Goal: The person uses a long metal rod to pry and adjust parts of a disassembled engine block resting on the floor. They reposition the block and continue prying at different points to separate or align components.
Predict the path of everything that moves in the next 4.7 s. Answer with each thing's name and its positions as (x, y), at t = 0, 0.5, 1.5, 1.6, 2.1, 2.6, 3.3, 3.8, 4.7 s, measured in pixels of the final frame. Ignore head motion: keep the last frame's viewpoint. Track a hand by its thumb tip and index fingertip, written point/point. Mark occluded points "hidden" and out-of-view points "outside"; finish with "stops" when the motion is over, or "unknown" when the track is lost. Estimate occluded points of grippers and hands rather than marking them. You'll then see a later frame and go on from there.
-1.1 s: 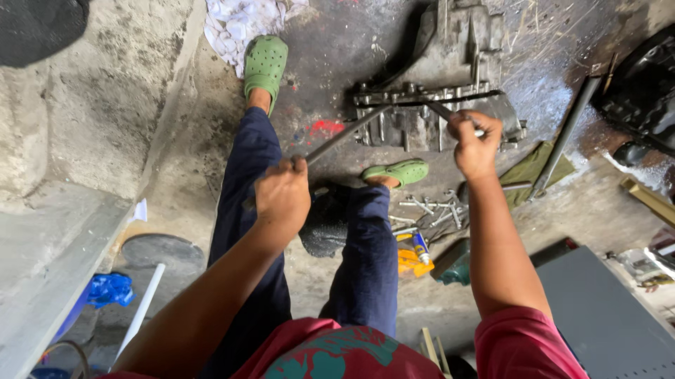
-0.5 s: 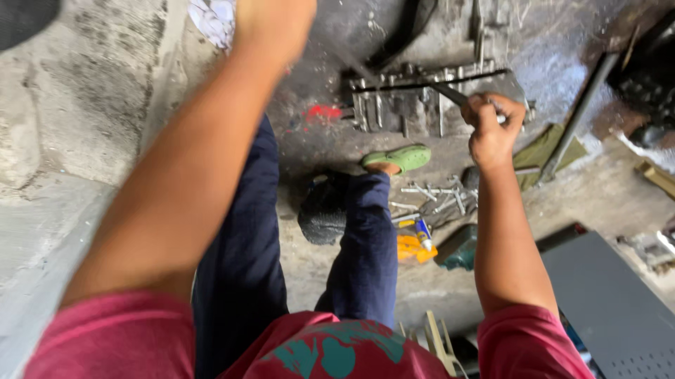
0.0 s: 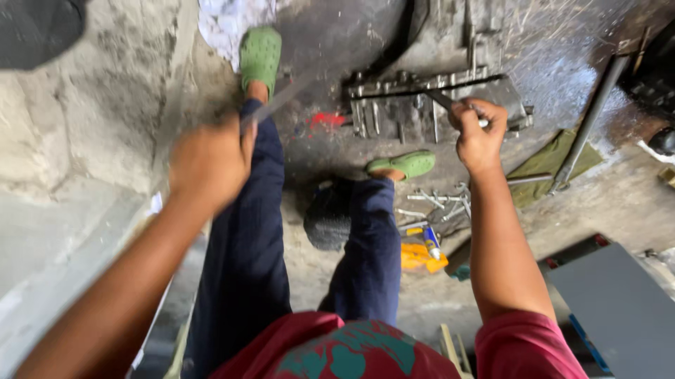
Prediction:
thin metal rod: (269, 107) (298, 154) (305, 157) (302, 152) (310, 120) (307, 139) (325, 116) (342, 110) (340, 121)
long flat pry bar: (451, 105) (455, 102) (448, 104) (447, 104) (449, 104) (461, 104) (501, 97) (498, 123) (492, 109)
left hand: (256, 128)/(233, 135) (279, 177)/(266, 182) (282, 181)/(270, 189) (282, 176)/(270, 185) (297, 135)/(273, 138) (299, 151)/(283, 162) (306, 129)/(306, 130) (335, 129)/(332, 132) (344, 97)/(344, 124)
right hand: (463, 108)/(466, 108) (471, 105)/(467, 110) (456, 107)/(452, 118) (456, 106)/(454, 120) (461, 110)/(456, 118) (486, 100)/(488, 104) (564, 97)/(547, 110) (543, 143)/(533, 175) (587, 120)/(567, 140)

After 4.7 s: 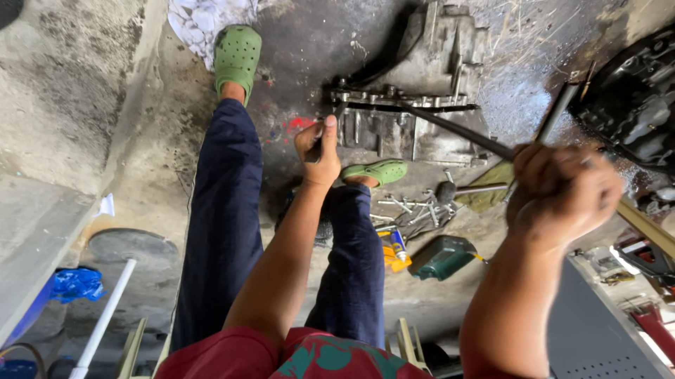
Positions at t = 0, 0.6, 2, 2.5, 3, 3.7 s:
thin metal rod: (325, 135) (318, 126) (325, 114) (324, 115) (353, 110) (342, 106)
long flat pry bar: (483, 142) (497, 169) (560, 185) (512, 227) (563, 193) (477, 222)
silver engine block casing: (417, 95) (421, 94) (433, 125) (438, 117) stops
left hand: (331, 111)/(328, 138) (328, 105)/(323, 128) (312, 87)/(310, 107) (312, 91)/(317, 108) (372, 99)/(352, 118) (365, 86)/(347, 111)
right hand: (571, 164)/(552, 180) (557, 221)/(551, 229) (641, 242)/(624, 254) (560, 286)/(557, 301) (618, 263)/(617, 269) (500, 304)/(486, 307)

